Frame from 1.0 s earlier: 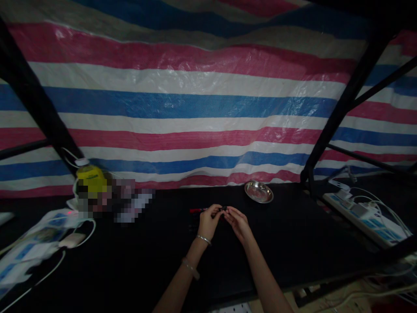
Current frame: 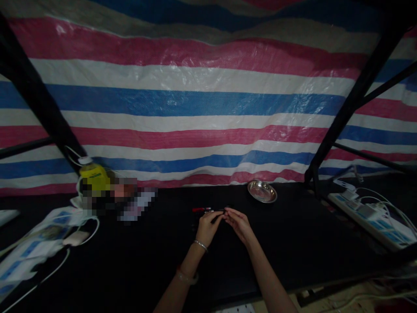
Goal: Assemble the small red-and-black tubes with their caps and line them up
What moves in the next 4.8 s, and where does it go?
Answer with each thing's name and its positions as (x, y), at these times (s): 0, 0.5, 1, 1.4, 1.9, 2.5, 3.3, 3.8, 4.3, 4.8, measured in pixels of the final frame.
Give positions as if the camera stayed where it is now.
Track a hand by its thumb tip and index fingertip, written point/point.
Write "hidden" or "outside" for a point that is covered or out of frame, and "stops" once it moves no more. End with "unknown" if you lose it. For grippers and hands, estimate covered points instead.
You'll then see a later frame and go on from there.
small black cap: (223, 213) (222, 214) (224, 214) (224, 215) (224, 215) (223, 215) (224, 213) (222, 211) (214, 214) (213, 212)
left hand: (222, 215)/(225, 213) (220, 216)/(223, 213) (222, 218)/(225, 214) (223, 219)/(226, 216) (222, 218)/(224, 215) (224, 219)/(224, 217) (216, 214)/(215, 207) (198, 212)/(198, 211) (199, 213)/(200, 213) (195, 219)/(199, 216)
right hand: (229, 213)/(225, 209) (225, 217)/(223, 212) (228, 212)/(227, 212) (225, 215)/(225, 215) (226, 215)/(225, 212) (226, 216)/(222, 212) (228, 213)/(227, 210) (224, 214)/(221, 211) (215, 216)/(209, 215) (216, 213)/(212, 211)

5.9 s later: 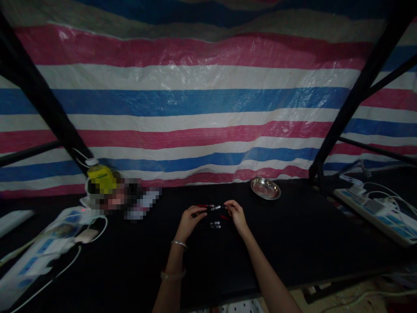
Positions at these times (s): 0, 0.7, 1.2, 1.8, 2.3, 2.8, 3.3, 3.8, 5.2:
black tube with silver band: (211, 210) (217, 210) (216, 210) (214, 202) (209, 211) (209, 218) stops
small black cap: (222, 206) (225, 207) (224, 207) (219, 197) (214, 210) (216, 217) stops
left hand: (207, 214)/(208, 210) (214, 214)/(215, 210) (215, 214)/(217, 209) (210, 209)/(209, 206) (204, 212)/(204, 208) (203, 217)/(203, 215) (206, 223)/(204, 216) (206, 221)/(204, 216) (219, 215)/(218, 208)
right hand: (228, 206)/(225, 205) (230, 205)/(226, 199) (229, 206)/(224, 197) (225, 207)/(224, 196) (217, 212)/(215, 209) (217, 216)/(216, 214) (219, 219)/(218, 213) (225, 214)/(223, 212) (219, 209)/(219, 206)

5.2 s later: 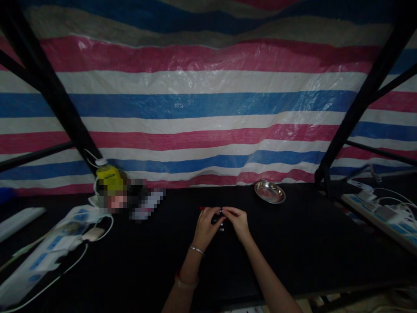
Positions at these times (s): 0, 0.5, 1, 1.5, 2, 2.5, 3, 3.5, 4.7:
small black cap: (222, 211) (222, 211) (224, 211) (224, 213) (226, 209) (224, 210) (228, 209) stops
left hand: (223, 217)/(222, 209) (222, 216)/(223, 209) (222, 215)/(223, 215) (224, 216)/(226, 216) (222, 215)/(226, 211) (221, 215)/(221, 210) (208, 214)/(211, 210) (203, 215)/(205, 213) (207, 213)/(207, 211)
right hand: (223, 211)/(223, 208) (223, 212)/(222, 208) (227, 207)/(225, 208) (225, 209)/(222, 212) (227, 208)/(227, 206) (226, 209)/(228, 205) (229, 209)/(232, 207) stops

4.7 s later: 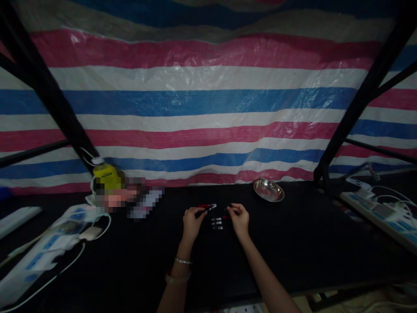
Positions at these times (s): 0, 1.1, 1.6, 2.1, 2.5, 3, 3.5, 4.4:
black tube with silver band: (208, 210) (217, 208) (218, 208) (218, 207) (212, 206) (210, 212) stops
small black cap: (229, 207) (226, 205) (224, 205) (227, 204) (220, 206) (218, 212) stops
left hand: (205, 212)/(206, 210) (215, 213)/(214, 209) (215, 211)/(215, 207) (211, 208)/(212, 206) (203, 205)/(203, 203) (200, 210)/(201, 211) (198, 212)/(200, 213) (200, 209)/(202, 210)
right hand: (228, 206)/(231, 205) (228, 205)/(229, 202) (224, 208)/(226, 203) (229, 205)/(230, 203) (223, 208)/(224, 206) (221, 211)/(221, 210) (222, 212)/(222, 209) (226, 215)/(224, 213)

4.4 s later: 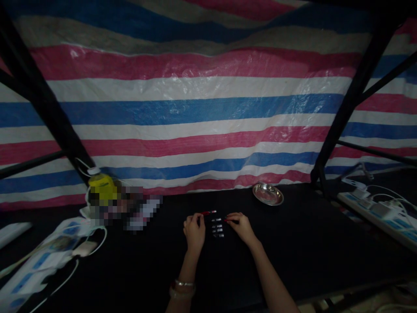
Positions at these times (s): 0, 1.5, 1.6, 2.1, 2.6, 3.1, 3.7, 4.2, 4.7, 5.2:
small red cap: (227, 219) (223, 216) (223, 217) (222, 218) (223, 218) (226, 216) (226, 216) (224, 218) (226, 210) (220, 206)
left hand: (201, 216)/(203, 217) (222, 221)/(224, 215) (223, 222)/(224, 216) (222, 222)/(227, 220) (222, 221)/(226, 220) (223, 222)/(225, 222) (224, 223)/(227, 223) (223, 222)/(223, 221) (205, 218)/(200, 212) (203, 217)/(201, 210)
right hand: (227, 221)/(224, 220) (224, 219)/(222, 214) (224, 219)/(222, 213) (224, 220)/(219, 215) (224, 219)/(221, 216) (228, 213)/(229, 212) (228, 213)/(228, 212) (225, 216)/(227, 212) (225, 209)/(229, 209) (218, 206)/(222, 207)

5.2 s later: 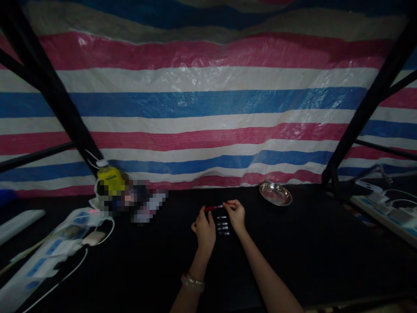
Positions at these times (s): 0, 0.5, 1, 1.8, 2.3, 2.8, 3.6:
small red cap: (225, 203) (225, 202) (220, 205) (222, 206) (222, 209) stops

